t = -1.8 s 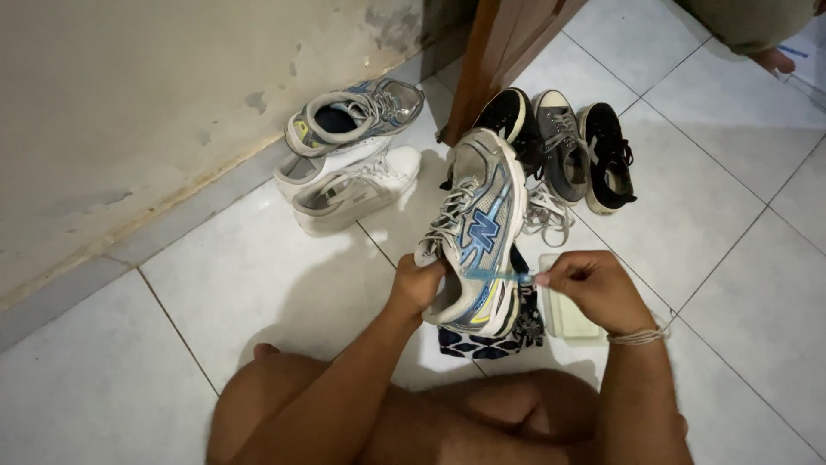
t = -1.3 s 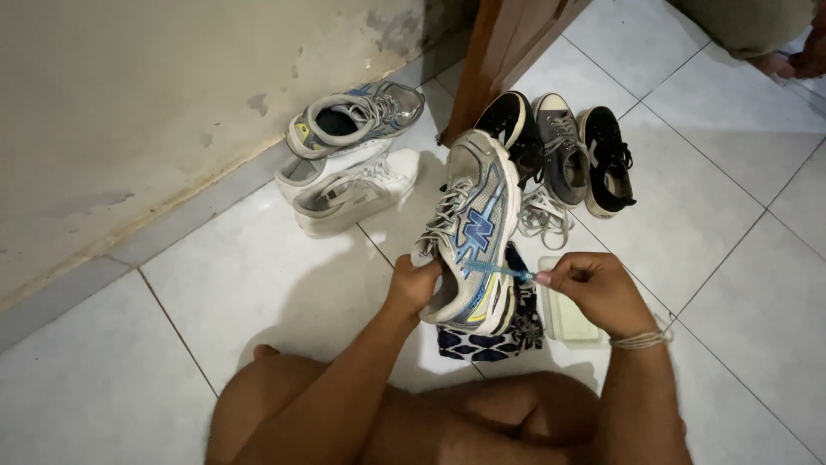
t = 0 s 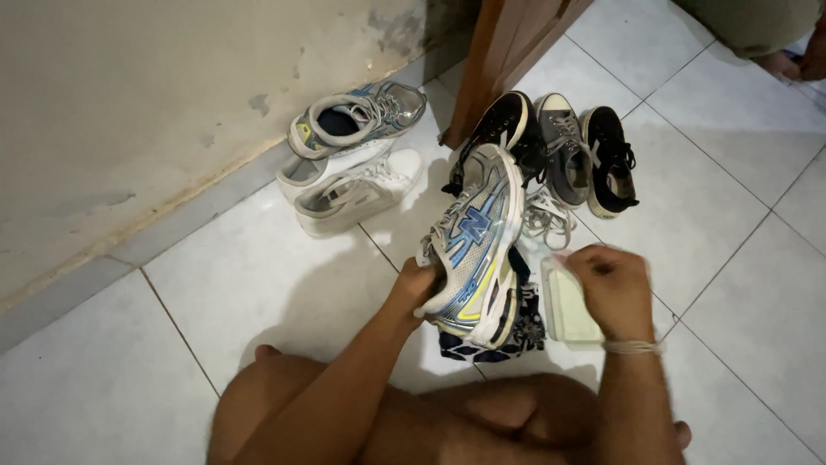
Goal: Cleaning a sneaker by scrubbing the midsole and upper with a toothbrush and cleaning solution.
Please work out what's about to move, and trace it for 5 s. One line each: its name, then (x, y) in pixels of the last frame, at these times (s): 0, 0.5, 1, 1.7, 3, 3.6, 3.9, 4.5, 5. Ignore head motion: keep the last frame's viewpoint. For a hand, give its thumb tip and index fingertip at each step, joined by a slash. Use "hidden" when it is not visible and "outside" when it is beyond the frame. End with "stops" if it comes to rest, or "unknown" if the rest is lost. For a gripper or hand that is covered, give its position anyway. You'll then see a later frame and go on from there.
blue toothbrush: (539, 254) (539, 253) (552, 244) (534, 277) (547, 231) (534, 257) (523, 288) (548, 234) (534, 241)
left hand: (446, 266)/(453, 262) (453, 294)/(445, 271) (454, 268)/(452, 272) (444, 262)/(443, 270) (448, 265)/(448, 275) (442, 261)/(443, 268) (439, 257)/(442, 270) (441, 254)/(440, 270) (440, 256)/(435, 275)
right hand: (567, 263)/(567, 268) (567, 265)/(566, 268) (580, 258)/(579, 263) (563, 281)/(563, 282) (581, 251)/(587, 260) (566, 271)/(565, 272) (559, 292)/(561, 294) (580, 252)/(585, 263) (564, 256)/(569, 263)

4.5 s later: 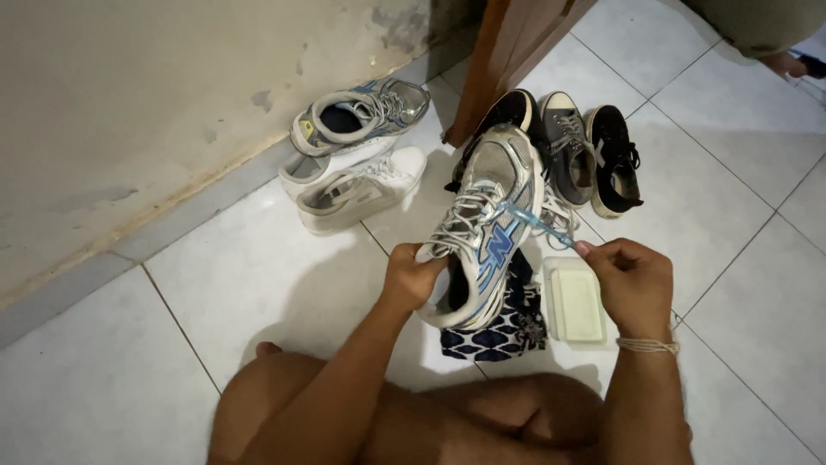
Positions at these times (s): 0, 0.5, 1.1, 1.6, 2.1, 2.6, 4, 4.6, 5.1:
grey and blue New Balance sneaker: (485, 230) (487, 229) (488, 228) (460, 212) (446, 211) (471, 222) (486, 236) (480, 232) (477, 227)
blue toothbrush: (551, 231) (538, 238) (522, 290) (511, 283) (516, 258) (522, 254) (519, 284) (538, 232) (537, 229)
left hand: (444, 250)/(443, 266) (443, 252)/(438, 271) (441, 256)/(439, 273) (433, 239)/(437, 253) (428, 238)/(436, 246) (439, 248)/(441, 251) (448, 258)/(442, 264) (444, 252)/(441, 264) (444, 251)/(442, 263)
right hand: (583, 250)/(589, 261) (568, 253)/(572, 261) (550, 296)/(556, 296) (541, 290)/(547, 287) (543, 263)/(550, 265) (547, 259)/(562, 268) (551, 284)/(566, 293) (568, 247)/(583, 263) (569, 246)/(580, 260)

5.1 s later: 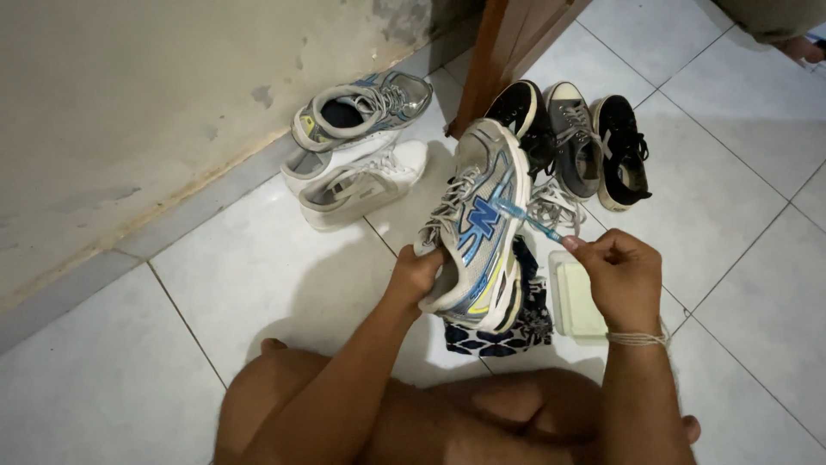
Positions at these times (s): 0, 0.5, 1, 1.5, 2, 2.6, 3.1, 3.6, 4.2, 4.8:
grey and blue New Balance sneaker: (479, 225) (476, 225) (474, 228) (477, 230) (480, 233) (481, 230) (481, 232) (476, 229) (480, 222) (490, 211)
blue toothbrush: (539, 226) (534, 228) (535, 228) (528, 242) (543, 231) (535, 231) (540, 232) (535, 244) (559, 222) (507, 234)
left hand: (446, 250)/(444, 261) (443, 248)/(447, 257) (447, 244)/(452, 254) (446, 253)/(449, 258) (452, 249)/(454, 257) (450, 247)/(440, 257) (446, 248)/(447, 257) (445, 249)/(444, 256) (445, 248)/(444, 271) (452, 247)/(459, 246)
right hand: (573, 243)/(583, 258) (566, 244)/(579, 261) (567, 246)/(579, 261) (554, 254)/(570, 272) (573, 249)/(587, 266) (566, 247)/(579, 261) (569, 245)/(580, 255) (569, 258)/(584, 266) (561, 248)/(576, 258) (481, 287)/(511, 255)

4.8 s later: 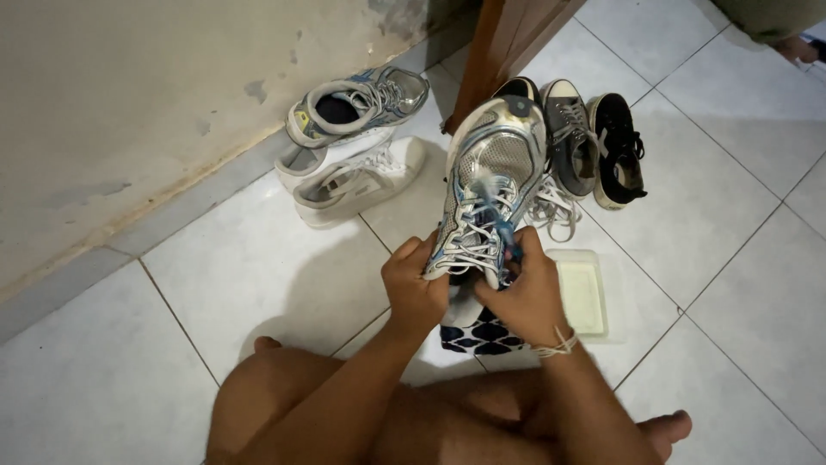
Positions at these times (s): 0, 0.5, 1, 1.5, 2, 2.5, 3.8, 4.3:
grey and blue New Balance sneaker: (487, 207) (492, 249) (453, 260) (459, 245) (422, 233) stops
blue toothbrush: (503, 230) (579, 199) (542, 197) (607, 217) (536, 227) (509, 249) (525, 253) (527, 250)
left hand: (448, 243)/(455, 241) (426, 230)/(426, 237) (411, 233)/(400, 214) (396, 234)/(382, 210) (382, 218)/(364, 229) (381, 221)/(356, 235) (372, 226)/(358, 230) (365, 223)/(361, 226)
right hand: (477, 283)/(507, 250) (537, 284)/(540, 249) (515, 243)/(519, 248) (514, 274)/(557, 245) (537, 230)/(536, 252) (520, 250)/(537, 246) (537, 263)/(549, 256) (548, 256)/(545, 248)

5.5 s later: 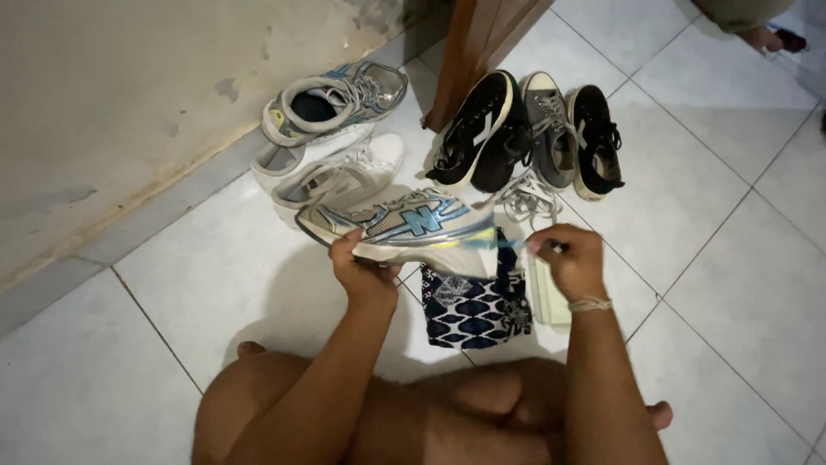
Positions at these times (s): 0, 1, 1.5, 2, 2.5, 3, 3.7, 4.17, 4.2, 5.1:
grey and blue New Balance sneaker: (403, 231) (407, 228) (413, 235) (424, 241) (421, 236) (425, 233) (420, 231) (413, 232) (414, 232) (457, 279)
blue toothbrush: (508, 244) (508, 230) (481, 239) (498, 238) (497, 241) (509, 244) (518, 233) (528, 223) (532, 224) (522, 206)
left hand: (350, 230)/(357, 229) (354, 223)/(362, 219) (361, 225)/(364, 226) (384, 230)/(361, 225) (382, 231)/(351, 221) (407, 230)/(366, 225) (391, 231)/(356, 226) (381, 231)/(348, 224) (382, 230)/(348, 223) (388, 226)/(411, 217)
right hand: (532, 248)/(531, 242) (527, 236)/(526, 233) (505, 237)/(507, 234) (522, 239)/(518, 236) (521, 248)/(519, 245) (532, 255)/(528, 252) (538, 239)/(536, 233) (547, 235)/(544, 230) (555, 234)/(552, 230) (512, 273)/(494, 238)

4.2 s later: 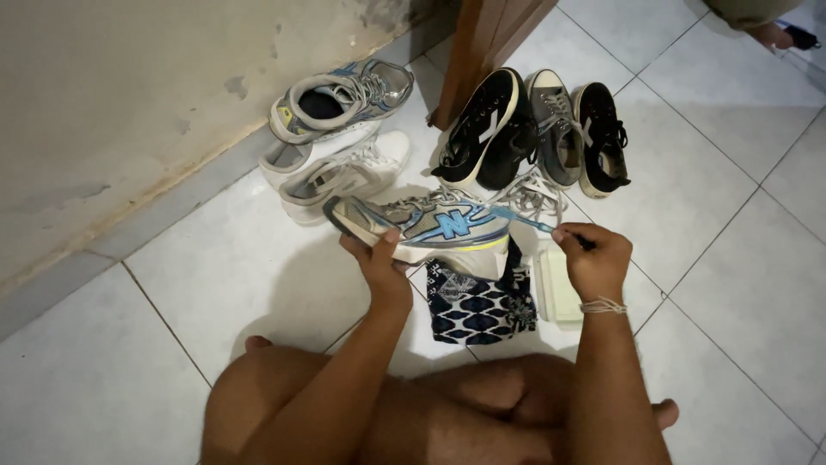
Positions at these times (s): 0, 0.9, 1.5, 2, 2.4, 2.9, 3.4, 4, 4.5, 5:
grey and blue New Balance sneaker: (423, 231) (465, 278) (455, 275) (454, 260) (467, 257) (466, 243) (464, 246) (465, 258) (464, 257) (465, 240)
blue toothbrush: (541, 226) (533, 207) (541, 221) (508, 211) (524, 214) (557, 202) (529, 241) (523, 271) (519, 265) (526, 254)
left hand: (391, 228)/(358, 220) (397, 224)/(420, 216) (473, 262)/(436, 240) (455, 234)/(423, 221) (500, 281)/(476, 251) (479, 280)/(456, 239) (476, 270)/(459, 243) (471, 270)/(466, 253) (468, 270)/(465, 254) (474, 278)/(447, 231)
right hand: (564, 237)/(561, 232) (522, 274)/(504, 238) (483, 264)/(508, 274) (460, 250)/(484, 243) (473, 244)/(504, 254) (576, 219)/(542, 234) (553, 247)/(553, 246) (549, 277)/(553, 268) (546, 272)/(549, 263) (544, 255)/(546, 255)

